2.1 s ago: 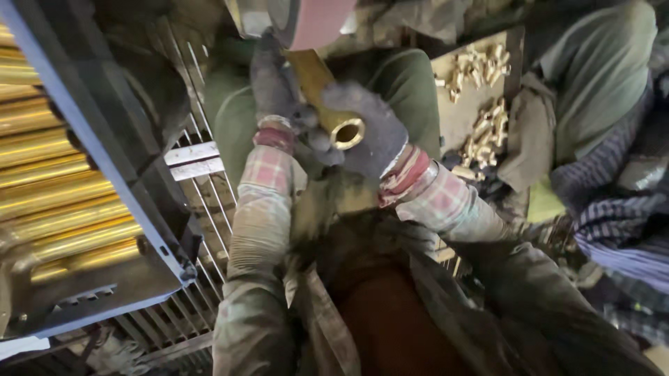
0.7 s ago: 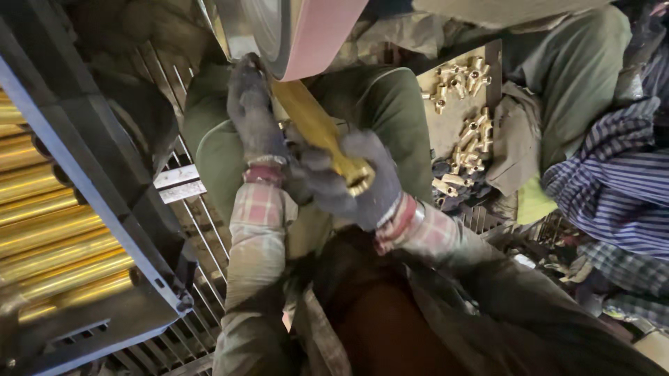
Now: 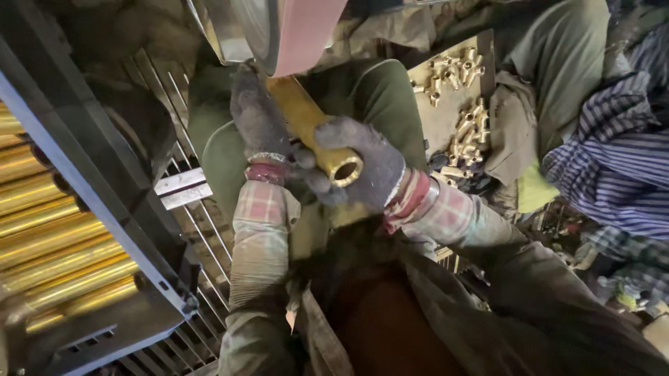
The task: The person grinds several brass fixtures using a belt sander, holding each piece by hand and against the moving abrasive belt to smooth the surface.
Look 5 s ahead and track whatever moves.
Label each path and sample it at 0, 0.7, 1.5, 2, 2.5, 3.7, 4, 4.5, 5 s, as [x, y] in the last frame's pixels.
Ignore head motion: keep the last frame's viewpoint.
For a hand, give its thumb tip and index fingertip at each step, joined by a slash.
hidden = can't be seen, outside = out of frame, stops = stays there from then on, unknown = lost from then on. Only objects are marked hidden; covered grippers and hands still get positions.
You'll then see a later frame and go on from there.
L-shaped brass faucet body: [305, 120] [369, 184] [448, 257] [448, 217] [364, 116] [322, 87] [328, 83] [336, 76] [336, 71]
left hand: [251, 86]/[259, 72] [311, 151]/[311, 128] [346, 315]/[337, 246] [368, 324]/[323, 239] [291, 147]/[275, 106] [249, 98]/[226, 86] [261, 114]/[245, 89] [272, 81]/[262, 71] [272, 80]/[266, 70]
right hand: [324, 131]/[300, 134] [381, 222]/[365, 177] [451, 291]/[403, 247] [409, 225]/[401, 176] [343, 131]/[347, 80] [299, 90]/[297, 78] [311, 98]/[311, 77] [316, 82]/[316, 69] [325, 73]/[314, 64]

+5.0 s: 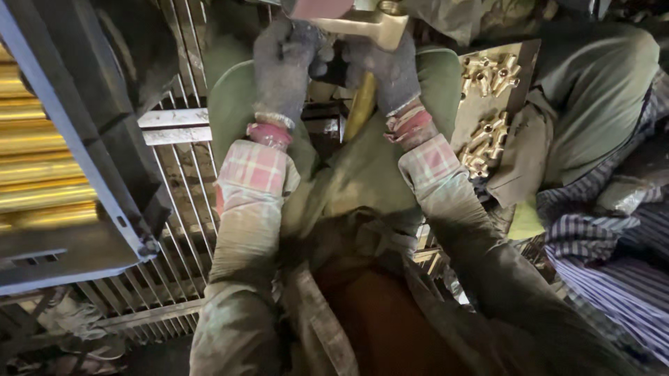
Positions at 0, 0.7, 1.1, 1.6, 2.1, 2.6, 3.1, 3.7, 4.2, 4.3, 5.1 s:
L-shaped brass faucet body: [378, 44] [378, 53] [374, 49] [370, 49] [363, 51] [362, 49] [352, 48] [347, 43] [350, 49] [350, 48] [371, 110]
left hand: [309, 32]/[305, 20] [310, 43]/[302, 32] [300, 46]/[283, 23] [291, 53]/[266, 26] [292, 45]/[263, 20] [285, 42]/[263, 24] [278, 44]/[260, 17] [269, 40]/[244, 14] [275, 45]/[245, 19] [273, 46]/[241, 19] [300, 84]/[319, 62]
right hand: [366, 42]/[356, 30] [358, 55]/[362, 44] [356, 55]/[356, 44] [351, 52]/[359, 28] [341, 53]/[349, 28] [346, 59]/[348, 42] [354, 63]/[357, 48] [329, 53]/[332, 39] [328, 51]/[329, 45] [329, 53]/[330, 45] [345, 121]/[367, 80]

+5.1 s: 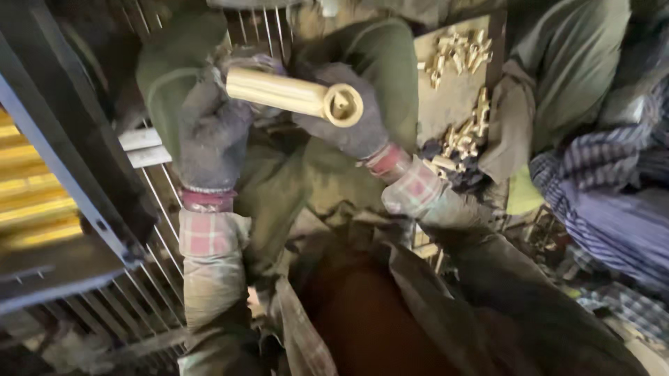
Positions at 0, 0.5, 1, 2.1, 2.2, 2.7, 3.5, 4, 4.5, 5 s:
L-shaped brass faucet body: [319, 102] [353, 164] [377, 140] [363, 180] [362, 178] [350, 162] [330, 20] [342, 35] [343, 41] [393, 169]
left hand: [230, 87]/[248, 61] [241, 146]/[279, 135] [292, 187]/[295, 164] [239, 166]/[240, 140] [246, 174]/[246, 146] [295, 177]/[293, 151] [268, 38]/[267, 28] [270, 41]/[265, 25] [270, 37]/[280, 31] [280, 159]/[260, 135]
right hand: [301, 118]/[316, 73] [337, 173]/[346, 132] [345, 194]/[343, 157] [353, 222]/[335, 188] [350, 217]/[336, 175] [355, 184]/[342, 135] [333, 9]/outside [340, 52]/[323, 15] [356, 57]/[344, 20] [355, 187]/[335, 137]

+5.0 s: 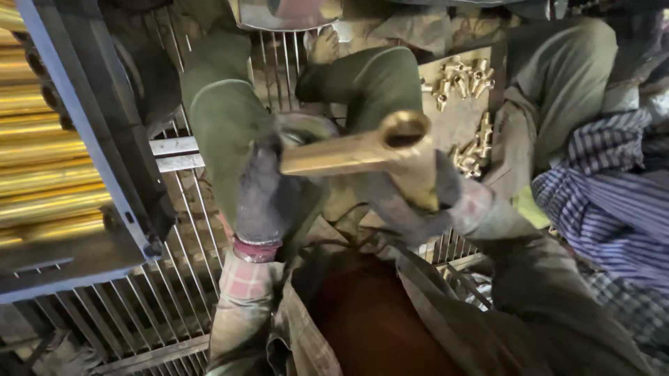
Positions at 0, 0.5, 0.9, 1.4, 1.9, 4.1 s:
L-shaped brass faucet body: [410, 167] [367, 124] [358, 90] [314, 45] [323, 55] hidden
left hand: [298, 159]/[281, 134] [359, 194]/[321, 151] [333, 137]/[305, 103] [294, 51]/[265, 38] [256, 35]/[259, 37] unknown
right hand: [374, 182]/[357, 133] [342, 143]/[336, 102] [342, 107]/[342, 72] [308, 62]/[304, 53] [299, 62]/[297, 51] [352, 130]/[353, 100]

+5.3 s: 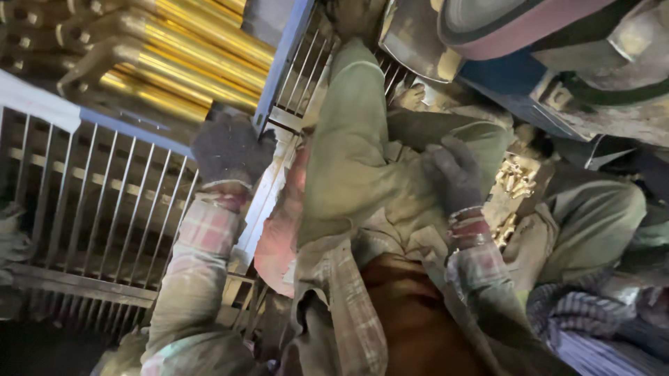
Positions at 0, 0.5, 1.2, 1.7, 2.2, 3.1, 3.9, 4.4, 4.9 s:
L-shaped brass faucet body: [188, 47] [188, 47] [188, 47] [188, 47] [169, 17] [437, 179] [441, 201] [434, 158] [445, 96]
blue plastic crate of brass parts: [157, 47] [169, 60] [185, 57] [174, 50] stops
left hand: [275, 137]/[246, 135] [271, 154]/[252, 154] [283, 175]/[262, 168] [128, 68]/[85, 56] [118, 48]/[79, 16] [364, 145]/[337, 113] [396, 163]/[400, 137] [421, 161]/[416, 136] [432, 106]/[429, 100]
right hand: [439, 160]/[446, 146] [429, 155]/[439, 133] [316, 96]/[341, 42] [349, 109]/[356, 69] [384, 141]/[392, 112] [430, 206]/[432, 169] [433, 232]/[435, 192] [442, 173]/[457, 144] [466, 101]/[479, 85]

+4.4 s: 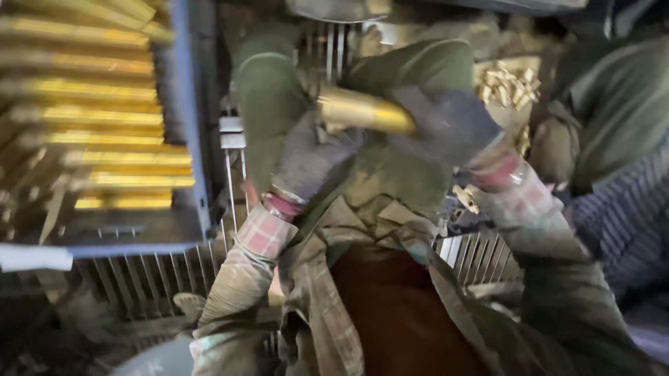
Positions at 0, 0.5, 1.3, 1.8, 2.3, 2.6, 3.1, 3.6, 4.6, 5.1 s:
L-shaped brass faucet body: [385, 115] [371, 39] [375, 42] [374, 39] [383, 23] [383, 31] [375, 41] [372, 39] [366, 43] [364, 43]
left hand: [358, 136]/[350, 106] [359, 60]/[356, 53] [333, 43]/[339, 60] [351, 59]/[348, 51] [354, 71]/[345, 41] [358, 74]/[348, 49] [353, 64]/[349, 62] [351, 79]/[337, 55] [347, 80]/[331, 44] [330, 67]/[326, 67]
right hand: [394, 132]/[397, 93] [398, 32]/[401, 9] [407, 31]/[406, 12] [388, 36]/[390, 19] [406, 20]/[413, 1] [405, 22]/outside [387, 39]/[388, 23] [391, 29]/[393, 7] [383, 33]/[386, 4] [371, 36]/[377, 18]

